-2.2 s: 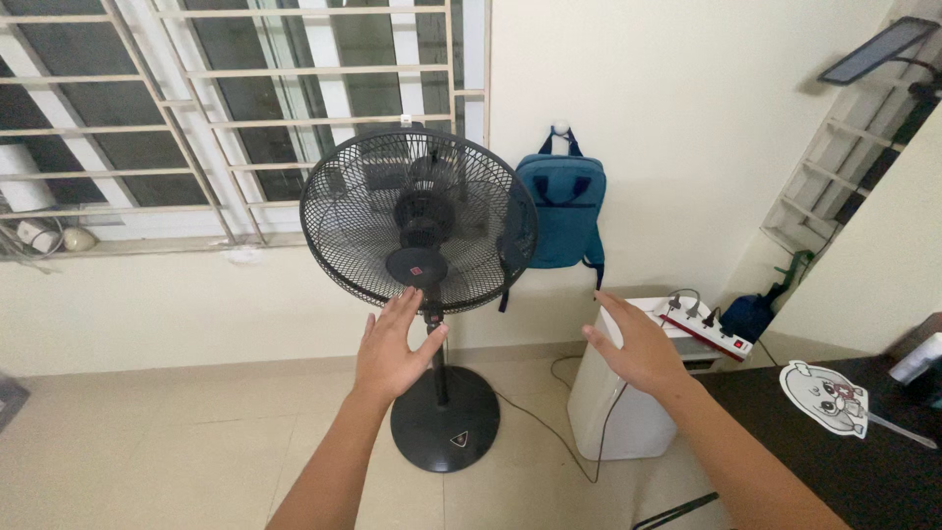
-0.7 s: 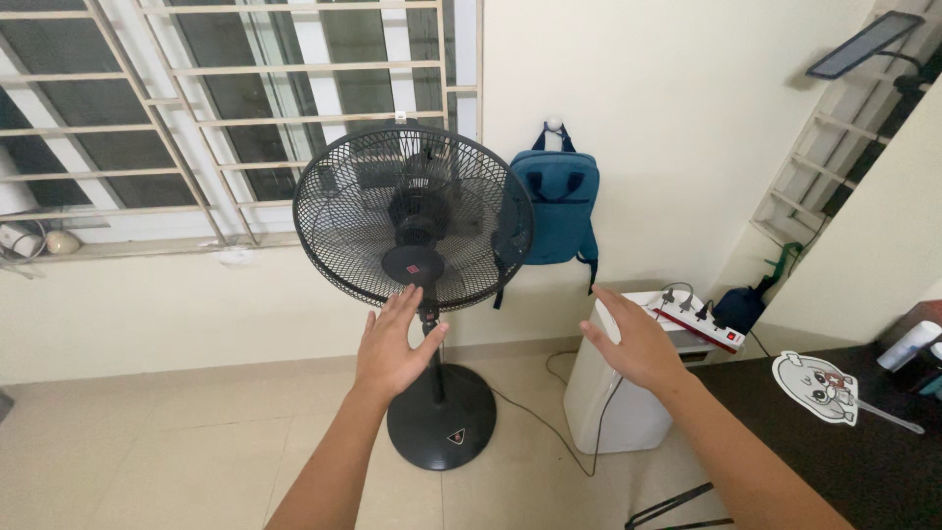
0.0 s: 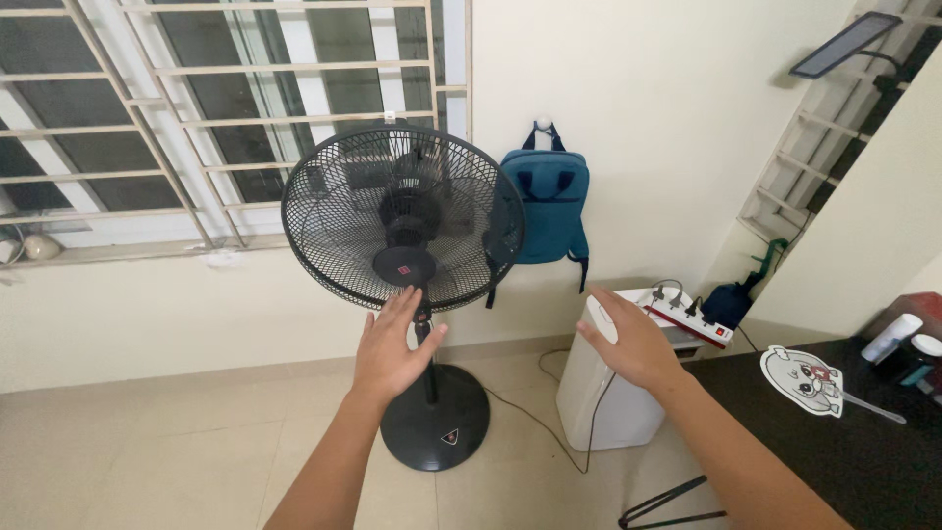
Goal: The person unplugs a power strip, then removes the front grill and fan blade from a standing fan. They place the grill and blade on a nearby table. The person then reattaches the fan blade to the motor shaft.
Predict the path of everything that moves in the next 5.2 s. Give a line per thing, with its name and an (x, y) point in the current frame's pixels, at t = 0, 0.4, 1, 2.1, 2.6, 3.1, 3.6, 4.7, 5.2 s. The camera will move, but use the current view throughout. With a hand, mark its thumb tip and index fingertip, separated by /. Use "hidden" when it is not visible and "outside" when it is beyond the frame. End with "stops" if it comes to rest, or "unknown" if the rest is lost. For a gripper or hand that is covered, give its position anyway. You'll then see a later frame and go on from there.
left hand: (444, 330)/(415, 289) (461, 331)/(437, 290) (500, 333)/(482, 290) (680, 281)/(655, 248) (690, 265)/(670, 236) (693, 259)/(680, 234) (700, 268)/(685, 249) (674, 312)/(666, 293) (664, 325)/(662, 310)
right hand: (581, 326)/(595, 288) (589, 333)/(605, 296) (616, 350)/(641, 314) (742, 284)/(757, 264) (735, 271)/(754, 255) (728, 263)/(753, 251) (723, 272)/(743, 262) (682, 312)/(690, 293) (677, 328)/(678, 317)

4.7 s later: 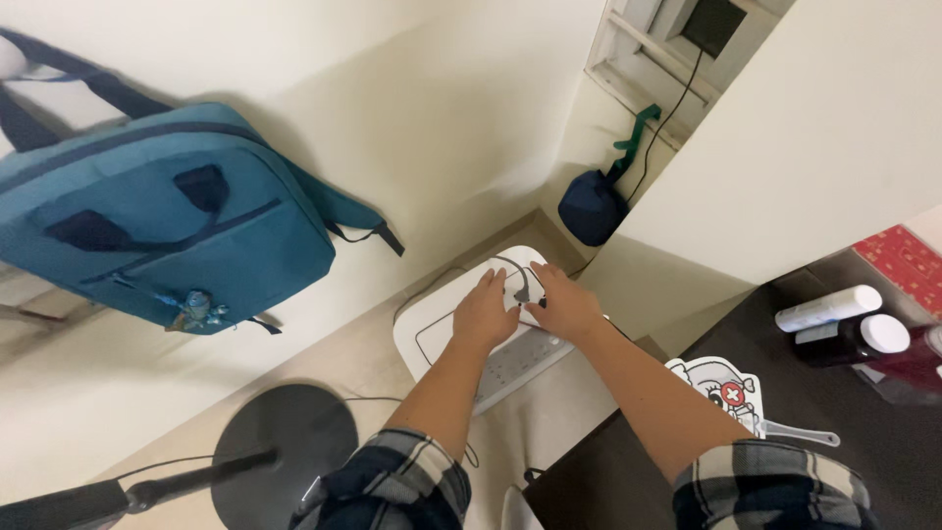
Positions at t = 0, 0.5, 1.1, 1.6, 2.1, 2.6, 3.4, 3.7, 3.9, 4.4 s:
grey fan power cord with plug: hidden hidden hidden hidden hidden (497, 280) (469, 332) (459, 390) (478, 395) (520, 460)
left hand: (517, 312)/(499, 270) (509, 314)/(502, 280) (497, 298)/(497, 297) (498, 295)/(496, 296) (500, 295)/(493, 295) (498, 282)/(483, 285) (483, 336)/(472, 327) (442, 415)/(422, 412) (390, 476)/(376, 478) outside
right hand: (529, 308)/(535, 263) (528, 316)/(527, 288) (518, 299)/(528, 302) (523, 300)/(531, 301) (526, 301)/(534, 302) (521, 305)/(538, 285) (478, 352)/(448, 323) (448, 416)/(440, 396) (455, 428)/(464, 396) (516, 467)/(520, 435)

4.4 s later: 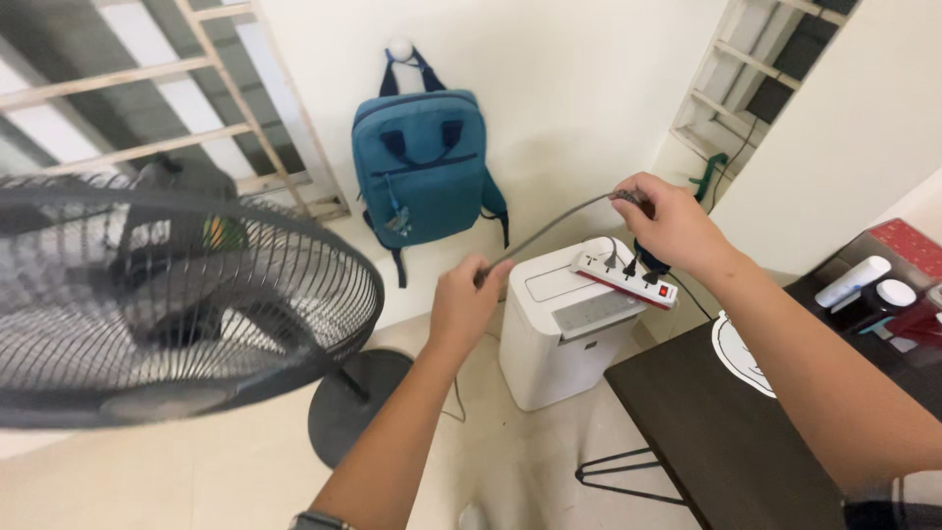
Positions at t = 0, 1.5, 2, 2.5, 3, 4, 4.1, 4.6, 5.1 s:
grey fan power cord with plug: (624, 196) (473, 350) (359, 327) (219, 364) outside outside outside outside (45, 310)
left hand: (509, 265)/(487, 282) (400, 233)/(368, 243) (349, 226)/(354, 222) (177, 244)/(199, 247) outside outside outside outside outside
right hand: (620, 207)/(622, 202) (404, 236)/(406, 249) (377, 202)/(381, 221) (338, 219)/(377, 235) (291, 186)/(349, 203) (231, 104)/(289, 122) (228, 100)/(287, 117) (226, 82)/(277, 103) (257, 134)/(294, 146)

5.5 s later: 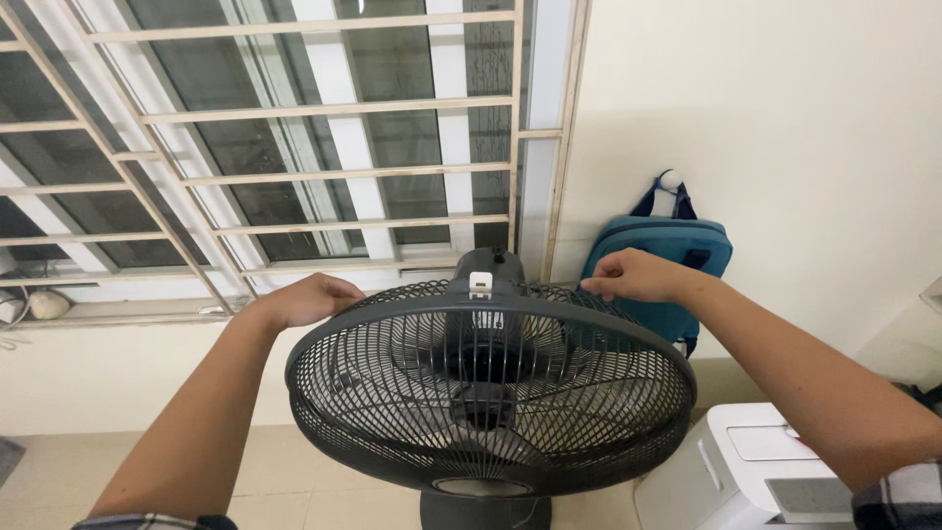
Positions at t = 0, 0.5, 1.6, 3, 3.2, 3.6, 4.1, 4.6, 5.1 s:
grey fan power cord with plug: (346, 383) (366, 396) outside stops
black round front fan grill: (489, 408) (489, 408) (489, 408) (494, 416) (491, 413) (496, 409) (508, 400) (508, 406) (505, 410)
left hand: (359, 305)/(365, 307) (371, 347)/(376, 331) (361, 268)/(373, 287) (374, 347)/(367, 308) (361, 332)/(373, 303) (422, 329)/(412, 294) (418, 312)/(421, 288) (411, 319)/(412, 293) (403, 323)/(415, 296)
right hand: (586, 287)/(600, 297) (581, 307)/(582, 313) (668, 262)/(625, 283) (646, 339)/(637, 317) (646, 347)/(641, 314) (623, 345)/(643, 309) (661, 323)/(662, 308) (664, 339)/(664, 320) (655, 339)/(664, 323)

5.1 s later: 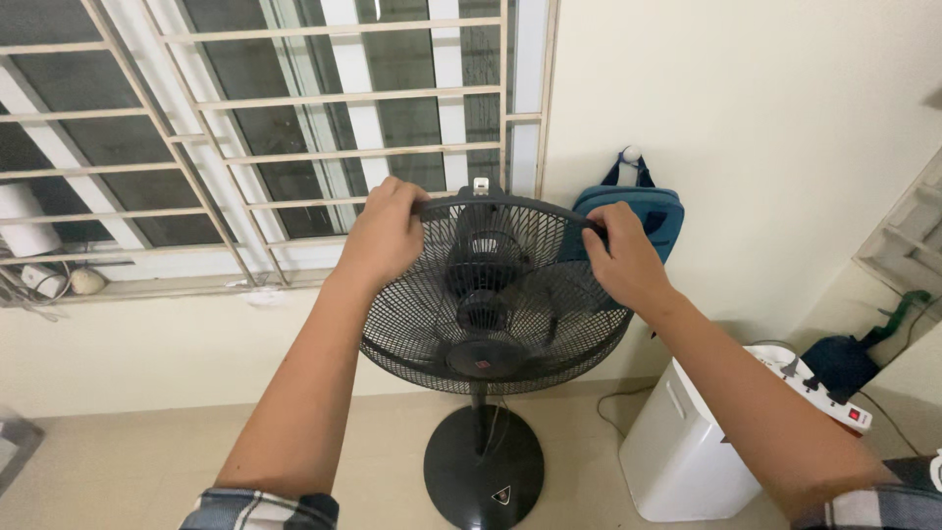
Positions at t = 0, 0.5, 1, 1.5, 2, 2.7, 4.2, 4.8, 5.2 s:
left hand: (415, 218)/(423, 201) (495, 193)/(488, 181) (497, 208)/(473, 168) (464, 214)/(452, 192) (415, 226)/(410, 214) (411, 229)/(406, 215) (365, 248)/(349, 258) (356, 259)/(343, 270) (352, 255)/(343, 269)
right hand: (586, 233)/(592, 223) (586, 233)/(592, 227) (584, 233)/(591, 225) (589, 236)/(595, 229) (593, 242)/(595, 231) (623, 252)/(622, 265) (620, 265)/(627, 266) (616, 281)/(636, 283) (618, 281)/(636, 284)

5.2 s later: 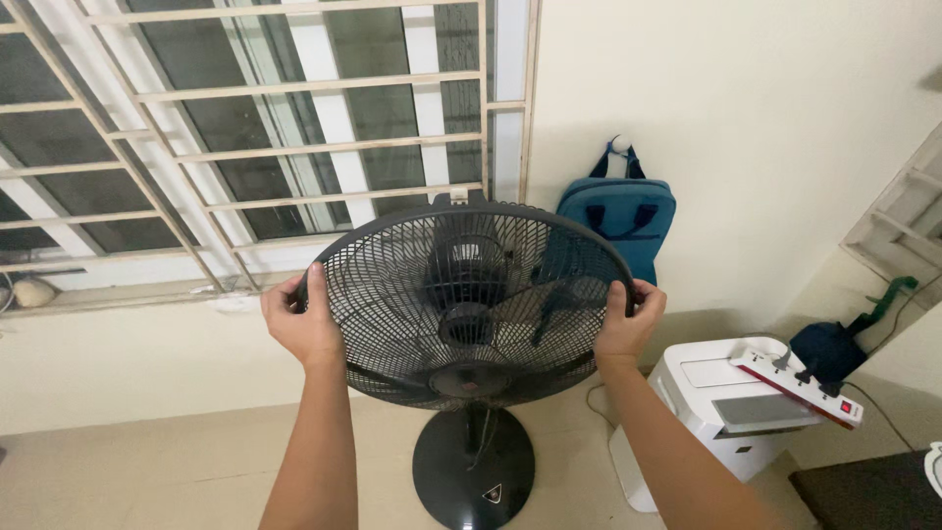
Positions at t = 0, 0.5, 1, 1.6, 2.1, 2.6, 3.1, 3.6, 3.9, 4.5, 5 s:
black round front fan grill: (467, 321) (471, 320) (478, 320) (476, 316) (458, 319) (447, 315) (443, 314) (444, 318) (449, 309) (444, 305) (442, 304)
left hand: (316, 267)/(307, 283) (305, 280)/(307, 283) (298, 298)/(310, 311) (291, 302)/(311, 309) (293, 357)/(323, 340) (355, 374)/(369, 337) (372, 384)/(385, 350) (378, 399)/(395, 367) (406, 407)/(428, 372) (414, 406)/(433, 379) (416, 409)/(435, 374)
right hand: (616, 283)/(634, 283) (639, 299)/(636, 294) (655, 308)/(641, 306) (654, 306)/(639, 307) (548, 285)/(580, 221) (535, 286)/(570, 215) (538, 277)/(570, 216) stops

